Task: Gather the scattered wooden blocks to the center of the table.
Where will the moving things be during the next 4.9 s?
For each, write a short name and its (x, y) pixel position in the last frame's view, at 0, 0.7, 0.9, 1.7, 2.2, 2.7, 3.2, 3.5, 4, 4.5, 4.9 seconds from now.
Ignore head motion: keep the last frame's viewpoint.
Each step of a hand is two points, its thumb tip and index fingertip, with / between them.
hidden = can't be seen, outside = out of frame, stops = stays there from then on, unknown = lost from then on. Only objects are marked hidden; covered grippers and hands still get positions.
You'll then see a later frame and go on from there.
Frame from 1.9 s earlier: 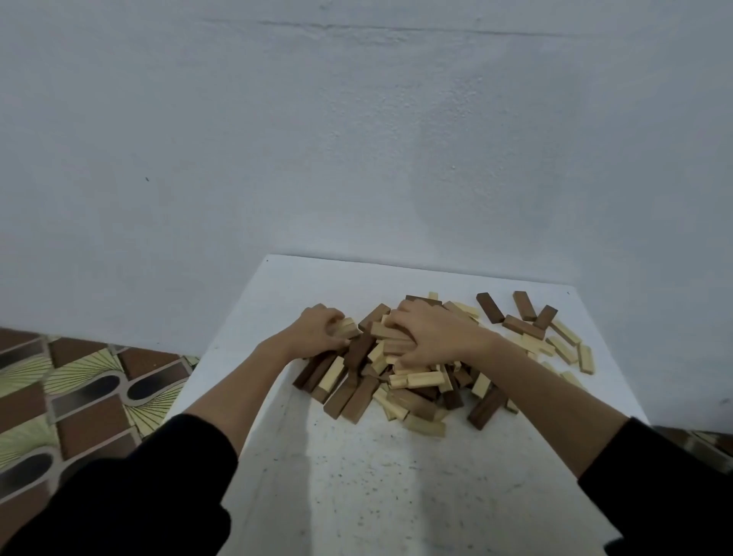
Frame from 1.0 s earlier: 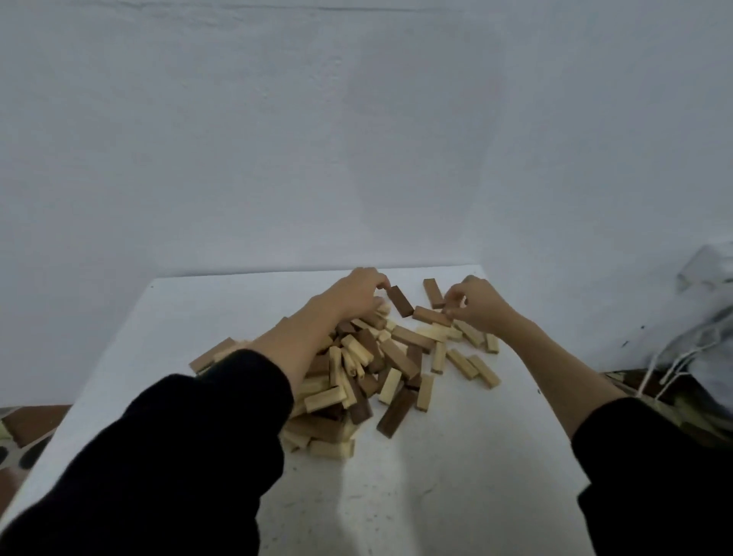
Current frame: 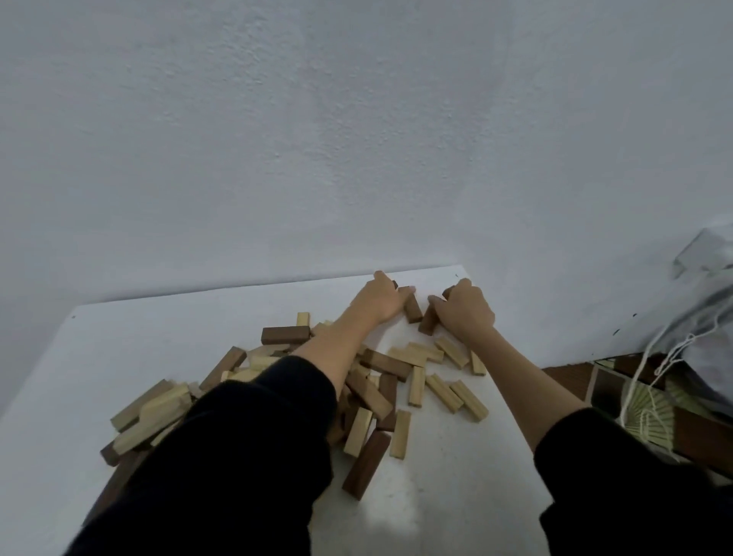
pile of wooden blocks: (349, 401) (349, 401) (349, 401) (349, 401) (349, 401) (349, 401) (349, 401) (349, 401) (349, 401) (243, 436) (251, 426)
handful of mostly dark wooden blocks: (401, 297) (404, 298) (412, 308) (419, 338) (420, 339) (414, 344) (350, 315) (231, 337) (168, 399) (176, 402) (176, 402)
handful of dark and light wooden blocks: (436, 312) (468, 313) (473, 306) (451, 336) (444, 338) (438, 340) (400, 325) (281, 371) (230, 405) hidden hidden
left hand: (412, 286)/(380, 281) (405, 316)/(399, 304) (408, 328)/(405, 310) (416, 366)/(420, 343) (412, 352)/(415, 341) (414, 355)/(402, 346) (354, 330)/(342, 319) (250, 352)/(221, 347) (195, 403)/(183, 405) (175, 393)/(174, 364) (175, 394)/(182, 401)
right hand: (434, 298)/(450, 299) (456, 311)/(471, 309) (461, 316)/(462, 309) (442, 357)/(455, 348) (442, 346)/(447, 347) (432, 346)/(447, 345) (403, 338)/(418, 333) (304, 368)/(322, 357) (235, 409)/(260, 359) (186, 448)/(256, 352) (225, 397)/(262, 342)

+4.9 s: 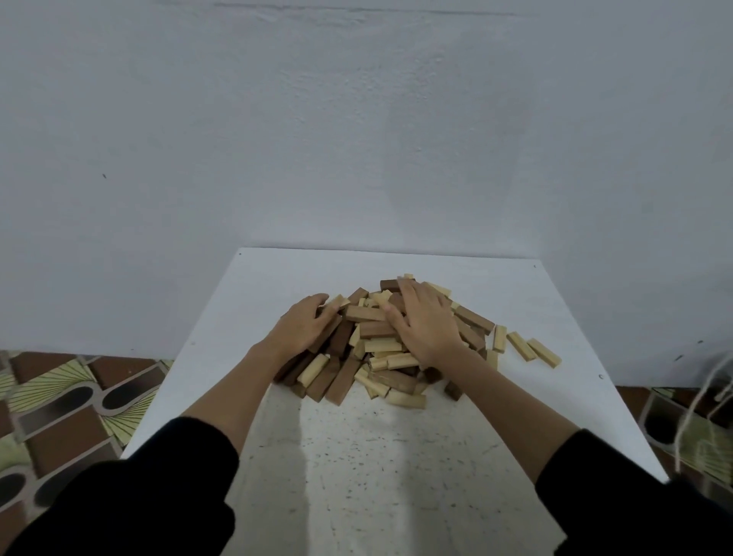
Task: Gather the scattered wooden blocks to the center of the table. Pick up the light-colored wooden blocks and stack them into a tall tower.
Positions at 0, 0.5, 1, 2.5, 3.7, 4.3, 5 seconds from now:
pile of wooden blocks: (376, 340) (387, 340) (387, 340) (381, 336) (385, 321) stops
row of three light wooden blocks: hidden hidden hidden (376, 402) (369, 396) (366, 409) (393, 425)
left hand: (336, 302)/(329, 314) (334, 301)/(324, 292) (331, 306)/(321, 296) (357, 403)/(336, 324) (365, 359)/(348, 305) (339, 407)/(353, 401) (390, 456)/(379, 401)
right hand: (382, 301)/(397, 277) (498, 329)/(527, 329) (508, 339)/(521, 330) (377, 406)/(402, 335) (409, 356)/(429, 313) (475, 399)/(468, 403) (397, 447)/(396, 386)

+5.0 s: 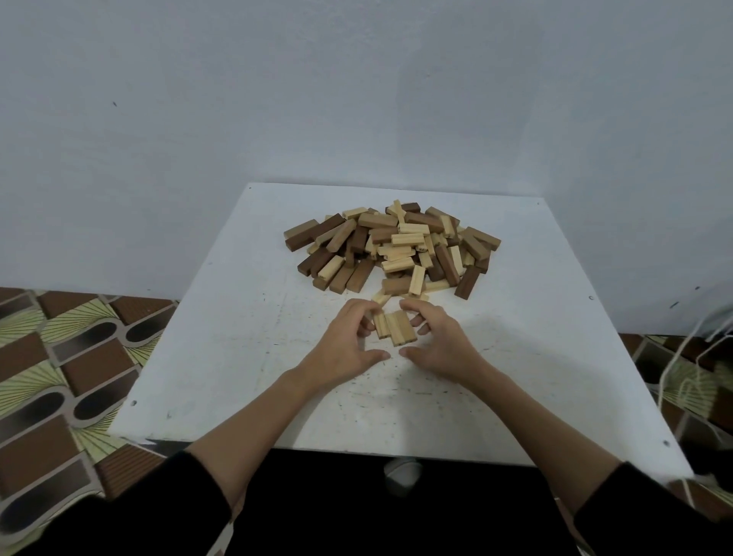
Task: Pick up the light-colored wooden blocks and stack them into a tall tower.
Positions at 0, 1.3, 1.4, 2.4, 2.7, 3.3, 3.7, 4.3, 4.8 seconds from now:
row of three light wooden blocks: (395, 327) (405, 351) (404, 352) (404, 360) stops
row of three light wooden blocks: hidden (331, 269) (331, 269) (331, 269) (334, 268) (329, 274) (338, 313) stops
left hand: (391, 354)/(383, 308) (407, 370)/(400, 313) (407, 371)/(400, 312) (394, 344)/(385, 301) (327, 286)/(330, 266) (313, 280)/(317, 271) (328, 315)/(330, 300) (348, 333)/(339, 290) (337, 331)/(330, 283)
right hand: (398, 349)/(399, 299) (405, 371)/(406, 316) (406, 370)/(406, 315) (413, 333)/(416, 298) (410, 314)/(401, 304) (387, 311)/(364, 293) (372, 327)/(347, 317) (356, 324)/(347, 298) (353, 327)/(348, 288)

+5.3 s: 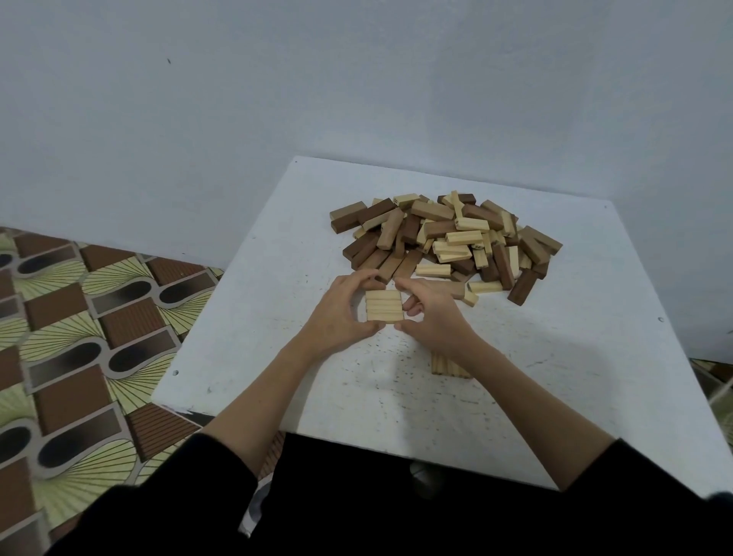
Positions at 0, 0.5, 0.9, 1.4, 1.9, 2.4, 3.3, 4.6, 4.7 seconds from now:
row of three light wooden blocks: (384, 305) (384, 305) (383, 305) (383, 305) (448, 333) (460, 351) stops
left hand: (383, 323)/(380, 272) (379, 324)/(375, 272) (378, 324)/(373, 271) (375, 324)/(374, 273) (435, 352)/(447, 292) (451, 378)/(451, 304) (451, 370)/(456, 299) (459, 371)/(426, 308) (459, 371)/(426, 308)
right hand: (395, 321)/(394, 277) (393, 324)/(392, 278) (393, 322)/(391, 273) (390, 321)/(386, 274) (450, 347)/(445, 291) (458, 374)/(462, 301) (447, 371)/(455, 297) (462, 369)/(476, 318) (461, 368)/(476, 319)

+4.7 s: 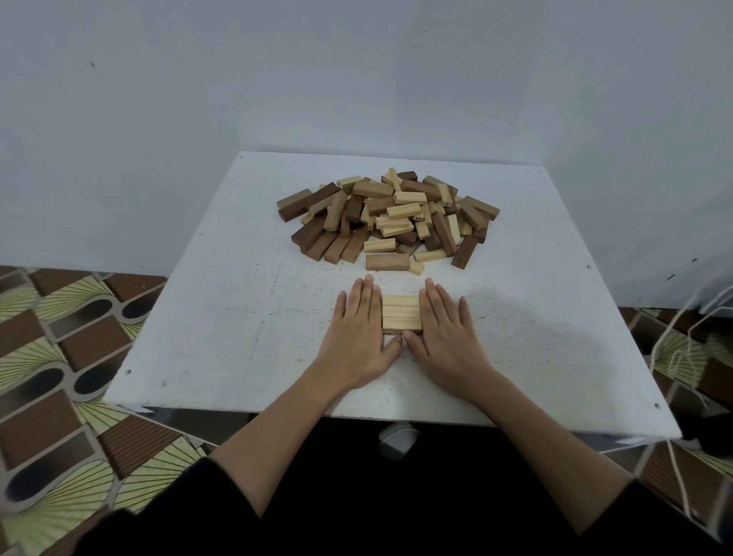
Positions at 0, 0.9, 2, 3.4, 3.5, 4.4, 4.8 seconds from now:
row of three light wooden blocks: (380, 245) (380, 245) (386, 245) (310, 271) (311, 282) (306, 295) (307, 292)
left hand: (405, 333)/(375, 281) (400, 331)/(376, 280) (381, 241)/(378, 229) (309, 266)/(302, 254) (306, 278)/(301, 267) (312, 320)/(298, 261) (312, 310)/(301, 259)
right hand: (406, 329)/(422, 285) (408, 330)/(422, 286) (417, 270)/(422, 255) (337, 257)/(332, 251) (328, 274)/(323, 260) (314, 306)/(309, 255) (309, 303)/(309, 258)

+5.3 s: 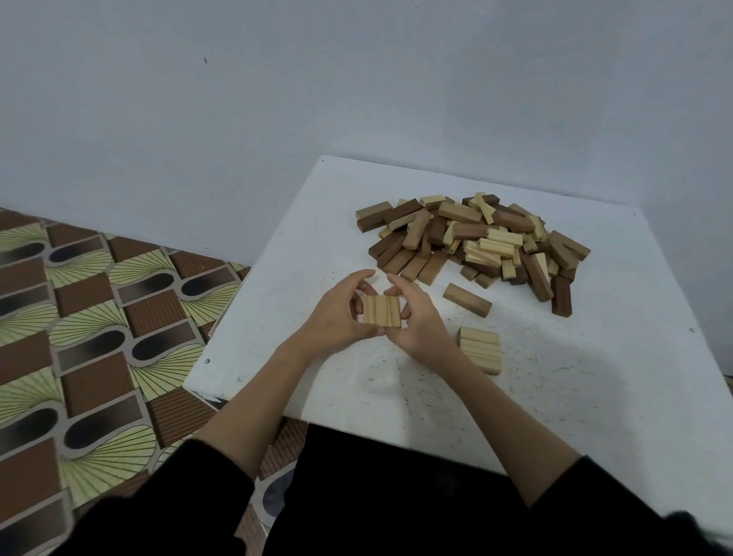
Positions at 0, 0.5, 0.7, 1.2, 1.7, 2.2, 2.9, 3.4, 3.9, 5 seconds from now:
row of three light wooden blocks: (381, 311) (383, 312) (382, 312) (423, 300) (483, 338) (482, 342) stops
left hand: (386, 332)/(378, 274) (382, 334)/(378, 274) (381, 333)/(378, 274) (423, 323)/(412, 252) (488, 362)/(480, 290) (479, 371)/(483, 297) (477, 370)/(486, 300) (485, 369)/(488, 299) (486, 367)/(498, 303) (484, 368)/(490, 304)
right hand: (380, 326)/(390, 274) (381, 325)/(390, 272) (382, 329)/(388, 274) (428, 320)/(426, 253) (475, 357)/(486, 294) (483, 367)/(493, 300) (482, 366)/(490, 303) (473, 365)/(481, 301) (477, 363)/(483, 300) (479, 362)/(482, 302)

